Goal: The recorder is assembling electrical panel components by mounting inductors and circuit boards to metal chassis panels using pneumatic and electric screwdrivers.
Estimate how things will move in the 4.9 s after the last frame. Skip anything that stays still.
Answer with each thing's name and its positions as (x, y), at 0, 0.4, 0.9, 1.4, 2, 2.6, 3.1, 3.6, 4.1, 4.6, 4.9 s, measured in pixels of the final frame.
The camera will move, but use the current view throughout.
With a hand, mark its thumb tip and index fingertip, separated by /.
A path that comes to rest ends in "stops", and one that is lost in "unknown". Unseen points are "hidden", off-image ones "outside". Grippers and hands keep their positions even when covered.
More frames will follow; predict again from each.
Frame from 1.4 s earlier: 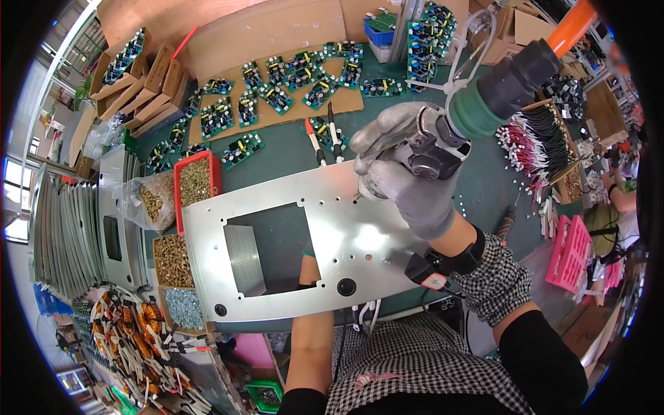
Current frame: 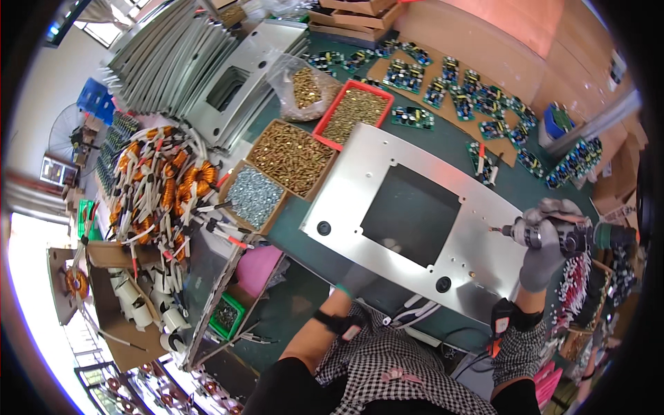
pneumatic screwdriver with orange hose: (569, 237) (571, 230) (570, 232) (567, 234) (573, 241) (571, 244) (571, 243) (569, 238) (571, 230) (580, 246) (586, 269)
left hand: (395, 255)/(396, 243) (263, 193)/(260, 188) (254, 199)/(256, 200) (359, 254)/(360, 247) (467, 219)/(474, 215) (461, 223)/(468, 217) (465, 222)/(475, 216) (473, 235)/(481, 229) (372, 251)/(371, 244) (389, 255)/(385, 244) (400, 266)/(401, 255)
right hand: (545, 224)/(565, 200) (548, 220)/(566, 197) (546, 220)/(564, 198) (542, 222)/(561, 202) (535, 224)/(553, 205) (529, 228)/(555, 203) (527, 228)/(554, 206) (534, 224)/(557, 207) (544, 220)/(562, 193) (561, 242)/(575, 208) (572, 263)/(585, 231)

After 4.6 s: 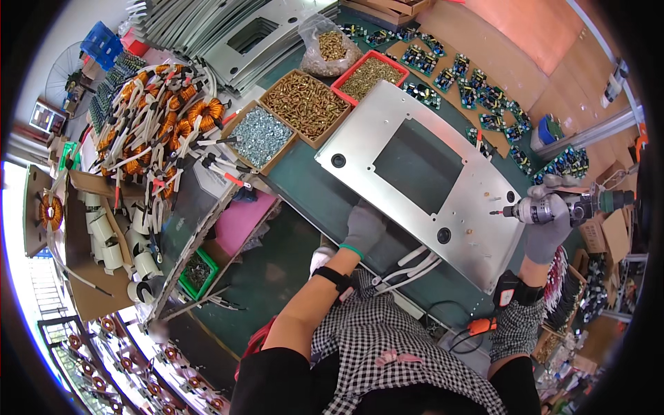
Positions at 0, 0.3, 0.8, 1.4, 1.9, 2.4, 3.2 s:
pneumatic screwdriver with orange hose: (571, 206) (577, 226) (575, 235) (557, 240) (556, 251) (553, 248) (550, 246)
left hand: (382, 218)/(379, 207) (393, 228)/(394, 218) (380, 211)/(375, 202) (415, 245)/(416, 240) (416, 243)/(420, 233) (407, 253)/(413, 242) (432, 250)/(433, 235)
right hand: (555, 200)/(566, 175) (565, 218)/(574, 194) (559, 231)/(572, 202) (518, 228)/(539, 211) (515, 237)/(544, 217) (510, 232)/(540, 214) (506, 230)/(531, 211)

